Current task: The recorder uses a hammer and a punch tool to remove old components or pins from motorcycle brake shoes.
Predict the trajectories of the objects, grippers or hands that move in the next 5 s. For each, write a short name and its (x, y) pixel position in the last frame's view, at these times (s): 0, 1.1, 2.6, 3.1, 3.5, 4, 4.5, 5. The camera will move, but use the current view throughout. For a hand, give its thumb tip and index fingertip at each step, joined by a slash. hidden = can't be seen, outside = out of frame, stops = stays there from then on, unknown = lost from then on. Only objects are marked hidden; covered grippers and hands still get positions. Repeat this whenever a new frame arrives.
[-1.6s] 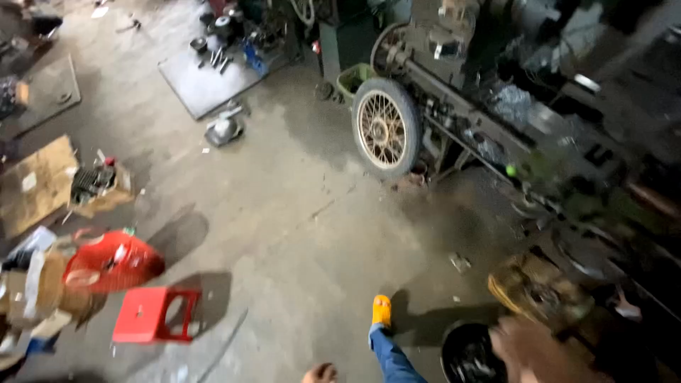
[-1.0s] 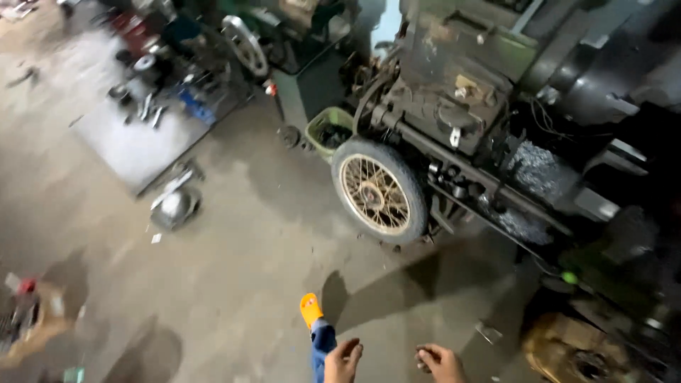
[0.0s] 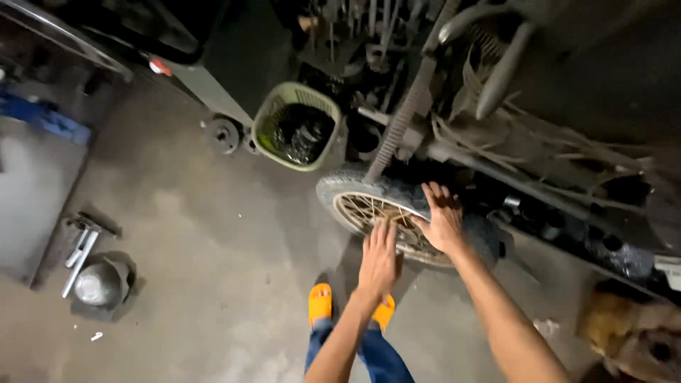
spoked motorcycle wheel: (404, 218) (391, 253) (412, 225) stops
left hand: (401, 255)/(394, 223) (378, 266)/(398, 243) (430, 382)/(452, 378) outside outside outside outside outside
right hand: (413, 217)/(423, 185) (391, 179)/(392, 173) outside outside outside outside outside outside

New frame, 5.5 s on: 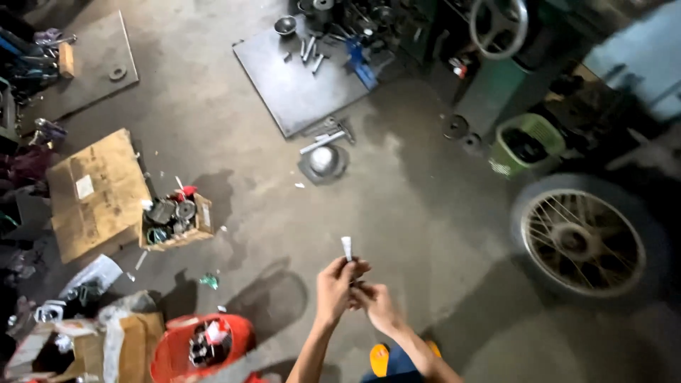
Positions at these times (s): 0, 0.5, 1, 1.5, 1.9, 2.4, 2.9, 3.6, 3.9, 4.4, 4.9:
flat steel punch: (350, 262) (254, 92) outside outside outside outside outside outside outside outside outside
left hand: (351, 267)/(359, 263) (252, 87)/(260, 84) outside outside outside outside outside outside outside outside outside
right hand: (354, 290)/(349, 299) (281, 103)/(272, 116) outside outside outside outside outside outside outside outside outside

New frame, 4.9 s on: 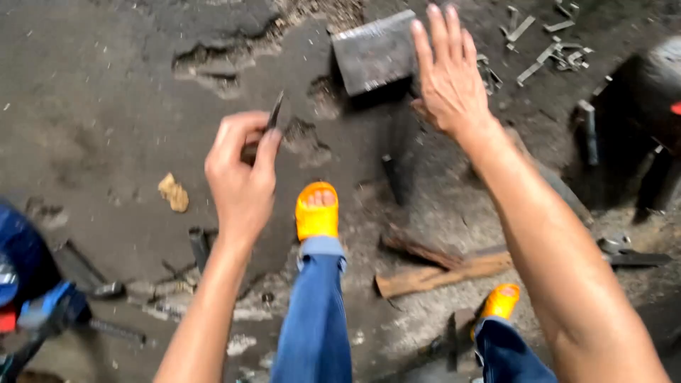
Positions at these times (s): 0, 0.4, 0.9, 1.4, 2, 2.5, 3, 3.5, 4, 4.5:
flat steel punch: (271, 120) (208, 241) (182, 219) (394, 236) outside outside outside outside outside outside
rectangular steel block: (376, 53) (366, 80) (357, 99) (438, 178) outside outside outside outside outside outside
left hand: (273, 137)/(270, 127) (221, 250)/(222, 237) (190, 233)/(190, 216) (391, 260)/(391, 238) outside outside outside outside outside outside
right hand: (416, 100)/(419, 22) (378, 115)/(395, 46) (351, 137)/(399, 87) (460, 196)/(429, 197) outside outside outside outside outside outside

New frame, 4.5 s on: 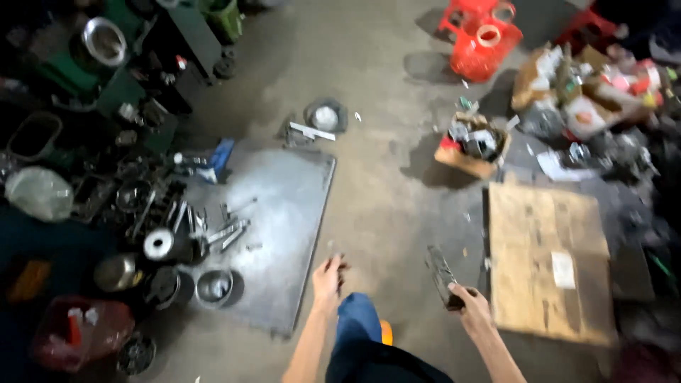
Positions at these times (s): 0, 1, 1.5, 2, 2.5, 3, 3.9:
flat steel punch: (337, 271) outside outside outside outside outside outside
rectangular steel block: (445, 278) outside outside outside outside outside outside
left hand: (336, 257)/(343, 256) outside outside outside outside outside outside
right hand: (455, 287)/(453, 289) outside outside outside outside outside outside

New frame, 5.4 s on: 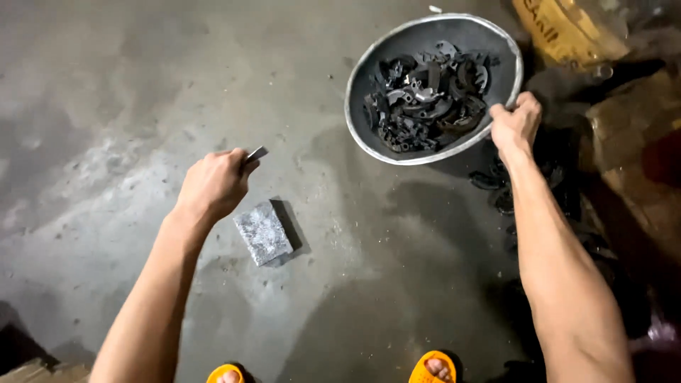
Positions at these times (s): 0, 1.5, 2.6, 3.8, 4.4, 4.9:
flat steel punch: (250, 160) (217, 165) (61, 175) (229, 221) (294, 198) (320, 234)
round metal bowl: (434, 89) (303, 34) (168, 136) (159, 138) stops
heap of black brake shoes: (428, 101) (286, 96) (318, 95) stops
left hand: (253, 167)/(243, 171) (218, 172)/(221, 184) (64, 171)/(88, 185) (234, 232)/(226, 236) (284, 212)/(286, 200) (316, 247)/(316, 235)
right hand: (498, 108)/(507, 107) (326, 55)/(318, 36) (222, 156)/(236, 156) (311, 250)/(320, 241) outside outside

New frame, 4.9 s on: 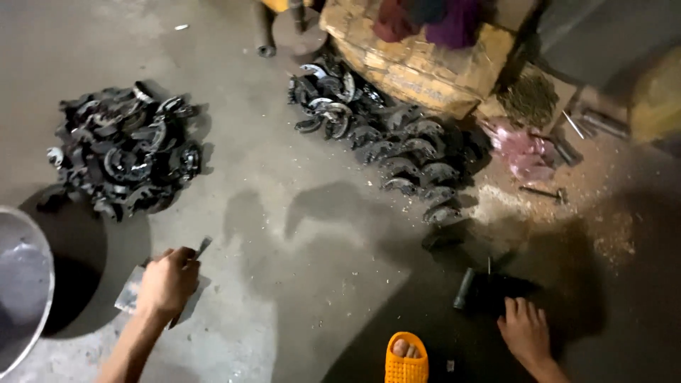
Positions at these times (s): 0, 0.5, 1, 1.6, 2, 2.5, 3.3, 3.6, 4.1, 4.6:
flat steel punch: (196, 255) (258, 289) (213, 298) (267, 219) (257, 229) stops
rectangular steel block: (136, 290) (136, 290) (136, 290) (158, 291) (179, 265) (180, 257) stops
steel hammer: (484, 292) (402, 274) (305, 158) (305, 158) (305, 158) (304, 156) (179, 229) (137, 246) (163, 252) (183, 252)
left hand: (194, 268)/(191, 259) (257, 286)/(256, 286) (209, 293)/(211, 297) (174, 329)/(120, 296) (196, 302)/(144, 269) (149, 233)/(136, 233) (169, 272)/(164, 271) (180, 266)/(169, 268) (184, 267)/(175, 272) (176, 270)/(168, 275)
right hand: (502, 319)/(509, 301) (424, 307)/(423, 288) (250, 273)/(259, 259) (279, 235)/(285, 227) (255, 212)/(259, 204) (306, 181)/(319, 162) (191, 243)/(206, 252) (128, 267)/(144, 271) (159, 266)/(184, 267) (195, 270)/(207, 254)

